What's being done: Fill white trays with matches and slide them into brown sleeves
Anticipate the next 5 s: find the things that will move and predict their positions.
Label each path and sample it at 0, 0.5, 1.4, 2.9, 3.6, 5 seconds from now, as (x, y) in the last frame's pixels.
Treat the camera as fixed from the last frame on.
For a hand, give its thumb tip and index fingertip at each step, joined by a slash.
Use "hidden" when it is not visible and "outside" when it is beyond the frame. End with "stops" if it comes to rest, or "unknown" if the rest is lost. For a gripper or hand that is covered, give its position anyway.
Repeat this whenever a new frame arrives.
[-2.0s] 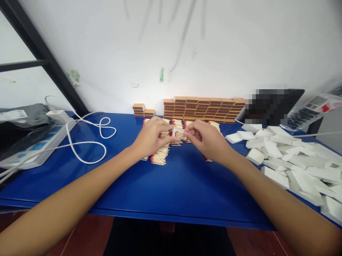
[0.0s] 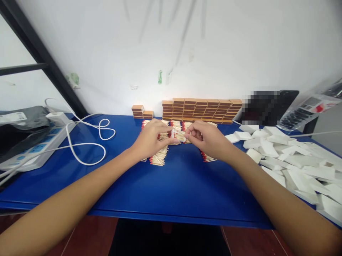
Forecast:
left hand: (181, 142)/(174, 136) (180, 142)/(175, 135) (182, 144)/(177, 136) (174, 136)/(166, 132) (183, 143)/(175, 139) (179, 136)/(173, 133)

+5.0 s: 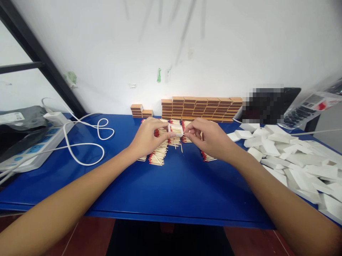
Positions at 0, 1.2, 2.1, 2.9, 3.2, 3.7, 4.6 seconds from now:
left hand: (179, 134)/(173, 132) (175, 132)/(170, 123) (176, 134)/(170, 126) (181, 138)/(174, 133) (175, 130)/(169, 126) (176, 131)/(169, 125) (179, 139)/(175, 131)
right hand: (187, 133)/(187, 136) (189, 149)/(192, 152) (192, 136)/(194, 141) (186, 132)/(187, 134) (181, 143)/(181, 145) (182, 145)/(183, 149) (185, 134)/(185, 138)

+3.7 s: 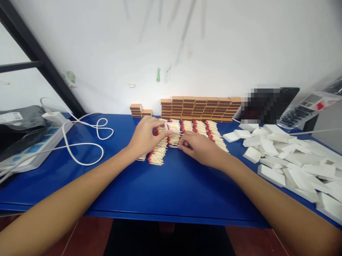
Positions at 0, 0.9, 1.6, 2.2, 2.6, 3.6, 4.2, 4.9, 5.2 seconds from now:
red-tipped match: hidden hidden hidden (180, 146) (180, 150) (177, 133) hidden hidden hidden
left hand: (175, 131)/(169, 125) (178, 139)/(174, 131) (173, 132)/(168, 125) (173, 133)/(167, 127) (173, 134)/(168, 127) (179, 139)/(175, 130) (174, 130)/(169, 125) stops
right hand: (181, 145)/(182, 149) (184, 134)/(184, 138) (178, 146)/(179, 149) (185, 144)/(189, 150) (184, 148)/(187, 151) (181, 134)/(181, 136) (181, 144)/(181, 144) (180, 145)/(180, 149) (180, 145)/(179, 149)

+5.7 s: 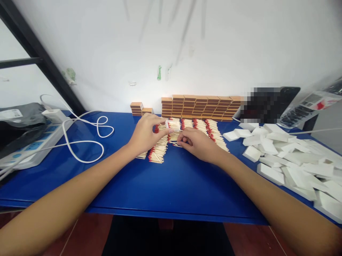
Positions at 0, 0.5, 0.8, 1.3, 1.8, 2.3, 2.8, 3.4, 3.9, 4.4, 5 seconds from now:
white match tray: (173, 124) (172, 124) (173, 125) (176, 130) (177, 130) (173, 124) (173, 125) (175, 129) (177, 131) (176, 126) (174, 126)
red-tipped match: hidden (177, 148) (178, 147) (181, 132) hidden hidden hidden hidden hidden hidden hidden
red-tipped match: hidden (173, 143) (173, 143) (173, 143) (173, 143) (173, 143) (173, 143) (183, 130) hidden hidden hidden
left hand: (176, 130)/(169, 123) (175, 130)/(169, 123) (175, 131)/(169, 123) (178, 139)/(175, 129) (179, 139)/(176, 131) (174, 130)/(169, 122) (174, 130)/(169, 123) (176, 136)/(171, 128) (182, 140)/(174, 136) (178, 133)/(173, 126) (176, 131)/(171, 124)
right hand: (182, 142)/(180, 145) (183, 147)/(184, 147) (185, 145)/(187, 148) (185, 133)/(186, 135) (185, 132)/(185, 136) (181, 139)/(182, 142) (179, 144)/(180, 148) (186, 131)/(191, 135) (184, 134)/(185, 136) (187, 128)/(187, 129) (180, 143)/(181, 147)

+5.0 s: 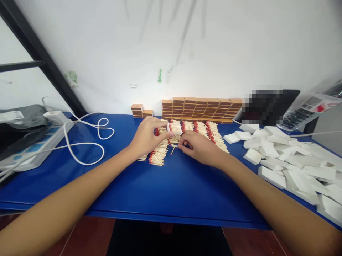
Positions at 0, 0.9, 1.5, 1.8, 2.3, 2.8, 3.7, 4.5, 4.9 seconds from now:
red-tipped match: (173, 151) (173, 151) (173, 151) (173, 151) (173, 151) (173, 152) (174, 155) (180, 134) hidden
left hand: (176, 133)/(171, 127) (178, 140)/(174, 131) (180, 140)/(175, 134) (175, 133)/(169, 129) (175, 135)/(170, 129) (176, 134)/(171, 128) (175, 134)/(170, 127) (177, 137)/(173, 129) (179, 141)/(175, 131)
right hand: (180, 145)/(181, 149) (187, 132)/(189, 136) (186, 132)/(186, 133) (182, 143)/(182, 147) (180, 146)/(182, 149) (178, 151)/(179, 154) (180, 153)/(183, 155) (185, 134)/(189, 136) (184, 135)/(186, 137)

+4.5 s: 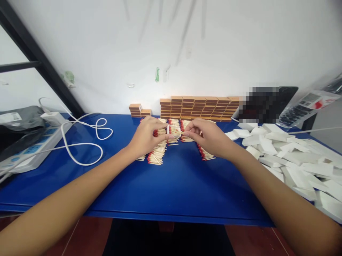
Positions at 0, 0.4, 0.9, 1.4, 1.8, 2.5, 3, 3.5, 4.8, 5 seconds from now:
red-tipped match: hidden hidden hidden hidden hidden (173, 147) (174, 149) (179, 135) hidden hidden
left hand: (175, 137)/(171, 129) (178, 140)/(174, 130) (172, 129)/(167, 125) (172, 129)/(166, 125) (171, 129)/(166, 125) (172, 131)/(167, 125) (172, 131)/(167, 123) (174, 135)/(169, 128) (174, 131)/(168, 128) (174, 132)/(168, 128)
right hand: (184, 133)/(187, 135) (182, 134)/(184, 137) (179, 141)/(180, 143) (179, 143)/(180, 146) (179, 145)/(180, 146) (179, 146)/(180, 148) (181, 147)/(182, 150) (182, 135)/(187, 139) (180, 146)/(179, 148) (179, 145)/(180, 148)

